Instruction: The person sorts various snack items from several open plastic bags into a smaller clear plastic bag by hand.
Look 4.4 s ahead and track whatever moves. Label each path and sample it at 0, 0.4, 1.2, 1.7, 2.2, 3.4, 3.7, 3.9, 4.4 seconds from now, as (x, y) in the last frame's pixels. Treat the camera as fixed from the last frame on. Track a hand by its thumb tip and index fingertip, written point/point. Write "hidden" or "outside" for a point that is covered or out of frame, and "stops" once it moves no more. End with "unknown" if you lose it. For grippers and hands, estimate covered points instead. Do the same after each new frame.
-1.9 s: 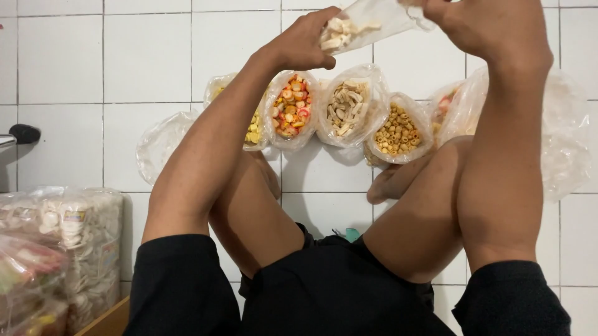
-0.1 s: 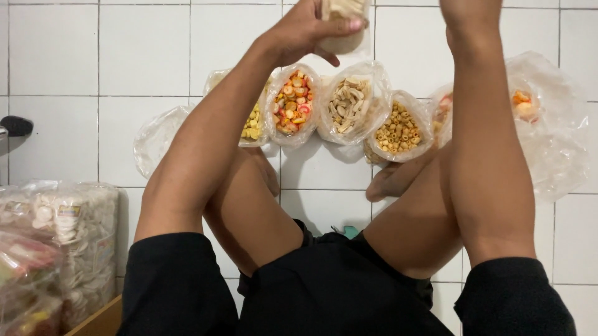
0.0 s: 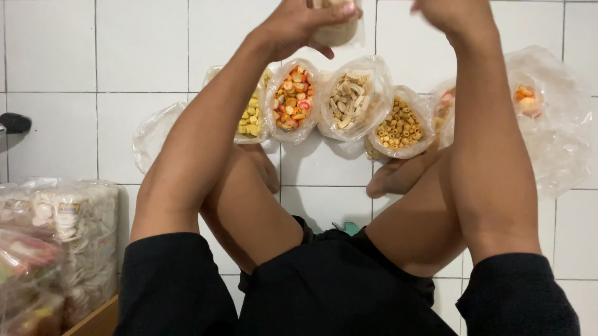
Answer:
small clear bag of white snacks: (337, 17) (335, 22) (332, 18) (326, 6) outside outside outside (373, 4) (387, 20)
handful of white snack sticks: hidden hidden hidden hidden hidden hidden (377, 88) (462, 16) outside
left hand: (352, 17)/(355, 14) (347, 22)/(347, 12) (347, 10)/(346, 6) (344, 8)/outside (347, 9)/outside (359, 11)/outside (363, 27)/(359, 3) (361, 52)/(363, 29) (364, 65)/(369, 43)
right hand: (388, 1)/(384, 1) (356, 117)/(354, 116) (348, 125)/(344, 117) (350, 125)/(348, 122) (348, 127)/(345, 122) (359, 111)/(353, 105) (391, 97)/(370, 80) (479, 38)/outside outside

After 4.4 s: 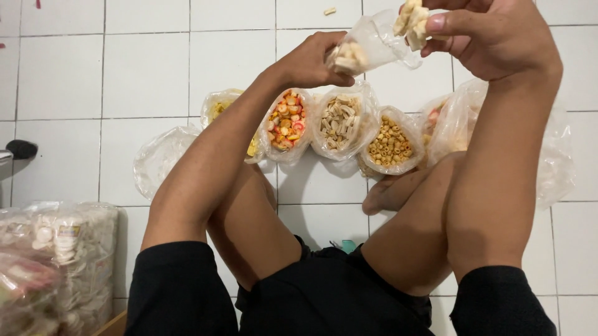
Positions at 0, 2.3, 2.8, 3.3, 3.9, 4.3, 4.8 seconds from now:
small clear bag of white snacks: (368, 45) (350, 30) (395, 46) (476, 69) (548, 144) (525, 161) (524, 172)
large clear plastic bag of snack packets: (477, 131) (477, 131) (477, 131) (477, 131) (524, 143) (512, 144) (508, 143)
left hand: (350, 85)/(354, 65) (356, 19)/(357, 17) (388, 73)/(390, 61) (465, 100)/(474, 84) (474, 160)/(487, 124) (454, 139)/(457, 143) (482, 96)/(461, 92)
right hand: (430, 25)/(425, 7) (378, 74)/(379, 50) (424, 25)/(435, 9) (514, 51)/(544, 41) (561, 138)/(572, 144) (534, 169)/(525, 169) (597, 136)/outside

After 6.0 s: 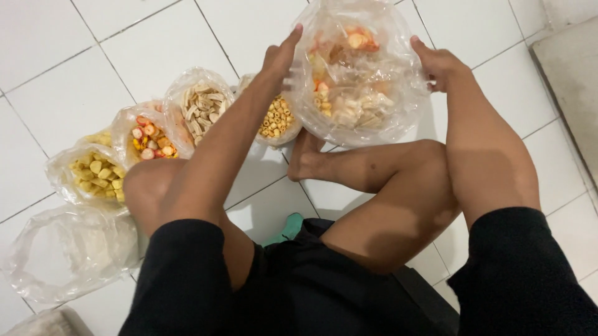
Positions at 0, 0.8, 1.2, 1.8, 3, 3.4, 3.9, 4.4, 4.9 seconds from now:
large clear plastic bag of snack packets: (360, 73) (360, 66) (356, 71) (135, 204) stops
left hand: (302, 26)/(285, 49) (311, 50)/(280, 60) (316, 76)/(296, 76) (171, 66)/(153, 70) (96, 258)/(98, 253) (96, 257)/(94, 250) (63, 252)/(48, 234) (26, 261)/(16, 264) outside
right hand: (409, 39)/(415, 59) (429, 42)/(440, 47) (428, 86)/(457, 86) (283, 21)/outside (208, 91)/(185, 67) (211, 71)/(188, 47) (173, 89)/(154, 63) (134, 111)/(117, 82) outside

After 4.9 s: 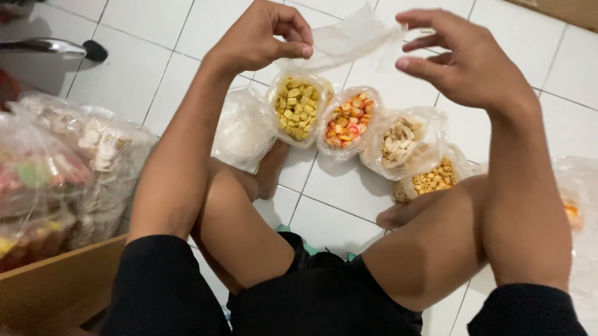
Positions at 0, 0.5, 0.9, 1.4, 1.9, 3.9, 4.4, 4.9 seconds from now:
small clear bag for yellow snacks: (348, 42) (393, 14) (411, 13) (436, 4) outside (392, 17) (318, 30) (274, 38)
left hand: (314, 56)/(308, 47) (339, 9)/(344, 12) outside/(363, 5) outside outside unknown
right hand: (401, 66)/(399, 23) (428, 26)/(448, 3) (439, 24)/outside outside outside (386, 48)/(401, 20) (368, 32)/(385, 17) (311, 113)/(303, 107)

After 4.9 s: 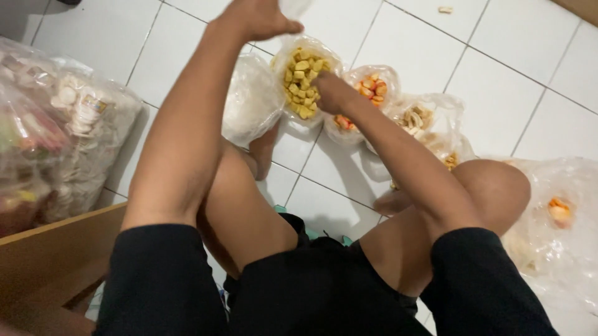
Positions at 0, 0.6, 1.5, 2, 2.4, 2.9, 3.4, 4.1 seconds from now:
small clear bag for yellow snacks: (295, 7) (330, 3) (296, 3) (342, 13) (385, 17) outside (403, 20) (410, 21)
handful of yellow snack pieces: hidden hidden (321, 59) (414, 2) outside outside outside outside
left hand: (305, 35)/outside (304, 54)/outside (280, 46)/outside (322, 63)/(321, 14) (368, 72)/(370, 16) (379, 64)/(376, 3) (383, 77)/(391, 18) (386, 82)/(399, 36)
right hand: (323, 97)/(315, 89) (303, 82)/(303, 61) (312, 62)/(309, 53) (396, 6)/outside (411, 3)/outside outside outside outside

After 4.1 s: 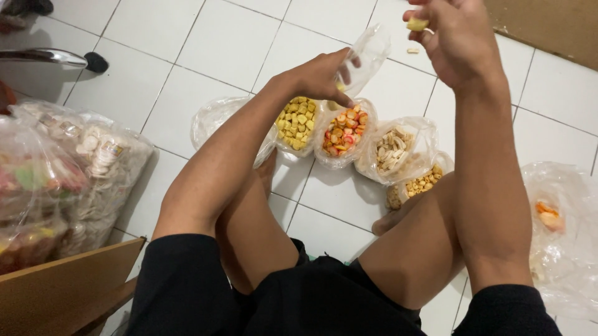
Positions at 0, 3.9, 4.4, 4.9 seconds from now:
right hand: (416, 21)/outside (303, 139)/(296, 131) (303, 137)/(298, 130) (344, 97)/(341, 82)

